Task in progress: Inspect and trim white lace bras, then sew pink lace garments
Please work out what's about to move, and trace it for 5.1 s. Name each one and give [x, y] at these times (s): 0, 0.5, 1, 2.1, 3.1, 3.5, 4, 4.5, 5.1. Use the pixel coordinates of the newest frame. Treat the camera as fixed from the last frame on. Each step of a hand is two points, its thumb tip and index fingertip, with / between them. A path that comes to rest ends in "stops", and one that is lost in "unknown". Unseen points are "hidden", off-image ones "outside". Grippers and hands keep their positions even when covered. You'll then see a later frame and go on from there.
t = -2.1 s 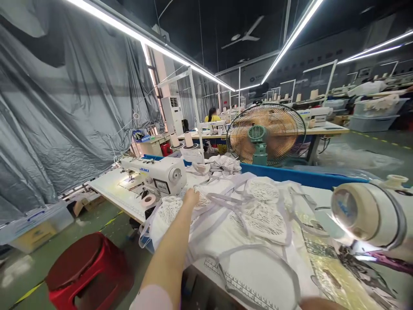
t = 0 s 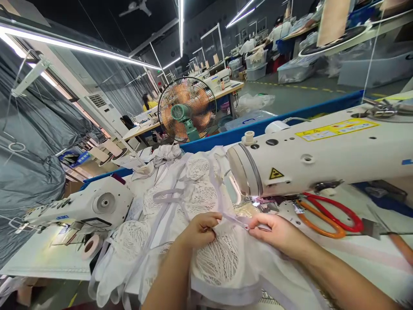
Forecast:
white lace bra with lavender trim: [225, 257] [231, 259] [233, 268] [186, 223] [177, 225] [187, 200] stops
white lace bra with lavender trim: [156, 200] [156, 200] [156, 200] [155, 206] [149, 200] [128, 273] [182, 247] [202, 238] [209, 240]
left hand: [214, 236]/[219, 239] [217, 229]/[223, 217] [242, 232]/[246, 232] [138, 204]/[138, 207] [134, 182]/[135, 185] [85, 254]/[100, 244] [153, 242]/[159, 237] [186, 219]/[196, 219] [221, 223]/[223, 216]
right hand: [250, 230]/[251, 233] [256, 232]/[267, 236] [253, 232]/[267, 236] [180, 158]/[181, 164] [190, 226]/[189, 223] [136, 226]/[138, 216] [201, 246]/[206, 239] [246, 234]/[236, 230] [242, 226]/[237, 223]

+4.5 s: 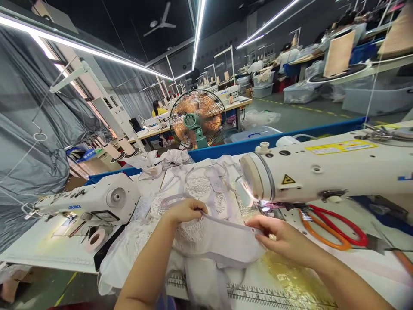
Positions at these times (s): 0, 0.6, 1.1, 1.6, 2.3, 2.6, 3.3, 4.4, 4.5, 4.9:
white lace bra with lavender trim: [210, 239] [219, 239] [210, 236] [207, 237] [205, 238] [225, 239] [229, 237] [235, 241] stops
left hand: [197, 218]/[207, 219] [232, 224]/[233, 218] [250, 245]/[250, 251] [246, 246]/[247, 252] [241, 246]/[244, 250] [229, 223]/[230, 218] [246, 227]/[246, 227] [254, 226]/[249, 226] stops
right hand: [257, 235]/[246, 232] [252, 229]/[246, 226] [258, 228]/[253, 227] [259, 230]/[260, 233] [259, 228]/[256, 230] [253, 227]/[249, 226] [257, 226]/[254, 229] [252, 219]/[253, 225] stops

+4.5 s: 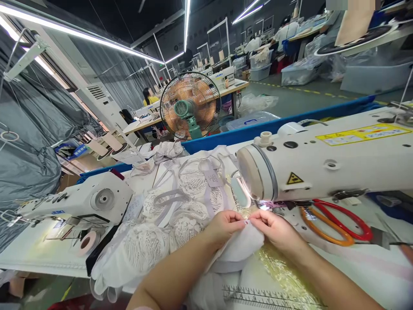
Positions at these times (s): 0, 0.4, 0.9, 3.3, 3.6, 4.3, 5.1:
white lace bra with lavender trim: [229, 246] [231, 246] [232, 246] [238, 253] [239, 255] [232, 250] [232, 252]
right hand: [248, 217]/[248, 222] [247, 218]/[248, 223] [247, 217]/[247, 223] [247, 230]/[252, 231] unknown

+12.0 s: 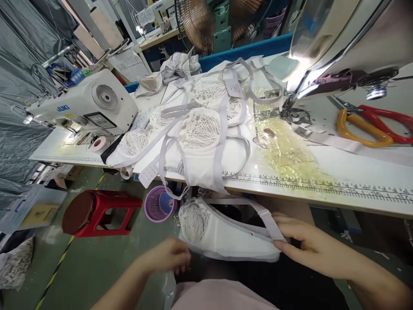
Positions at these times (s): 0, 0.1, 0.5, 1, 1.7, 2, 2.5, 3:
white lace bra with lavender trim: hidden [227, 235] [240, 243] [239, 241] [238, 244] [240, 246] [240, 246] [250, 243]
left hand: [199, 256]/[193, 266] [208, 240]/[207, 244] [256, 231]/[262, 230] [254, 228]/[258, 227] [260, 236]/[252, 230] [261, 232]/[256, 227] [270, 234]/[272, 227] [268, 234]/[259, 226]

